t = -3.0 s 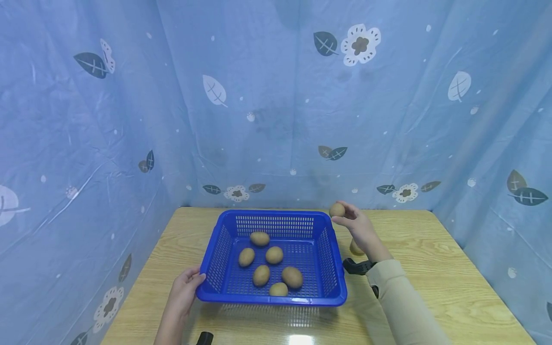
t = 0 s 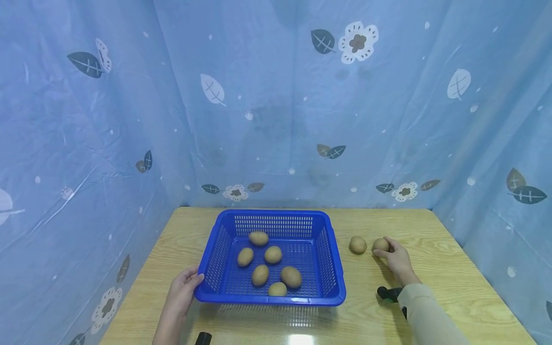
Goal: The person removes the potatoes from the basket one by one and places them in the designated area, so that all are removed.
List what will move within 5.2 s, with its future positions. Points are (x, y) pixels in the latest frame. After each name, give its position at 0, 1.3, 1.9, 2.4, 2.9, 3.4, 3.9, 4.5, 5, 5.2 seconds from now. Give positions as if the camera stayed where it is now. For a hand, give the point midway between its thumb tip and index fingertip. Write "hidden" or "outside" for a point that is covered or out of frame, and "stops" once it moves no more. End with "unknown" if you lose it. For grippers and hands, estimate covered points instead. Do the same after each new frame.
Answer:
right hand: (384, 244) (383, 244) (383, 244) (385, 243) (390, 240) (386, 230) (372, 217) (349, 208) (329, 210) (323, 212)

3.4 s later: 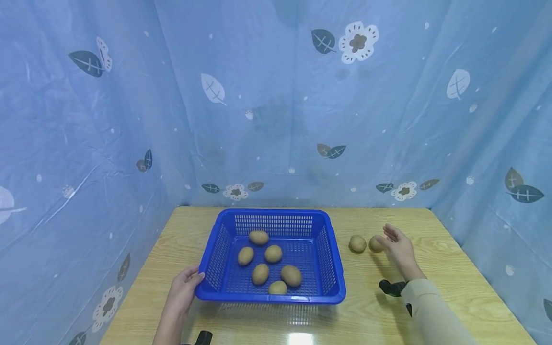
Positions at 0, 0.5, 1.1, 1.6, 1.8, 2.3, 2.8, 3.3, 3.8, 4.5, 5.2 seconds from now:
right hand: (386, 229) (372, 216) (349, 207) (329, 209) (323, 211) (308, 218) (297, 225) (292, 234) (289, 242) (290, 256) (291, 268)

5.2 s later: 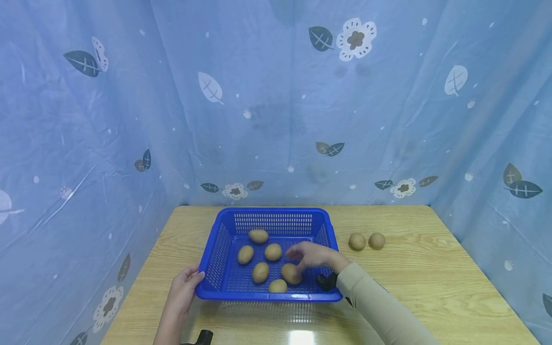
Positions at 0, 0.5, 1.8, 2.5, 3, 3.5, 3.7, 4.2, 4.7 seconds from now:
large oval potato: (292, 274) (292, 274) (291, 274) (291, 272) (289, 269) (287, 264) (286, 262) (285, 256) (285, 247)
right hand: (291, 267) (292, 272) (291, 276) (291, 275) (288, 271) (286, 266) (286, 264) (284, 257) (284, 248)

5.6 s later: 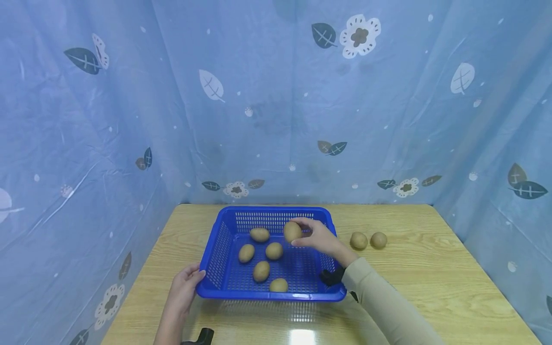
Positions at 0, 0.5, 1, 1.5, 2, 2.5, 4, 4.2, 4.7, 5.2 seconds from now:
large oval potato: (293, 233) (302, 225) (316, 217) (330, 214) (345, 215) (359, 217) (396, 234) (398, 236) (402, 242) (402, 245)
right hand: (292, 232) (303, 224) (316, 216) (331, 214) (346, 213) (361, 215) (401, 230) (403, 234) (405, 239) (407, 241)

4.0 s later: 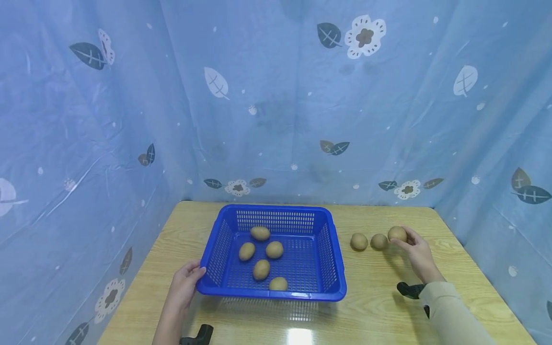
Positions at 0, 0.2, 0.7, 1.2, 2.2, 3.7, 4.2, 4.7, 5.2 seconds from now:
large oval potato: (397, 236) (399, 238) (402, 244) stops
right hand: (401, 232) (404, 235) (405, 241) (407, 243) (405, 242) (409, 239) (403, 229) (384, 221) (364, 215)

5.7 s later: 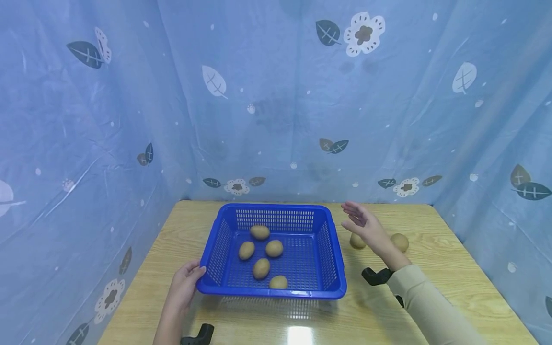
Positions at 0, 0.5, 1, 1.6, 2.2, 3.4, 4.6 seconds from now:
right hand: (347, 212) (332, 210) (317, 210) (297, 216) (281, 219) (274, 234) (273, 248)

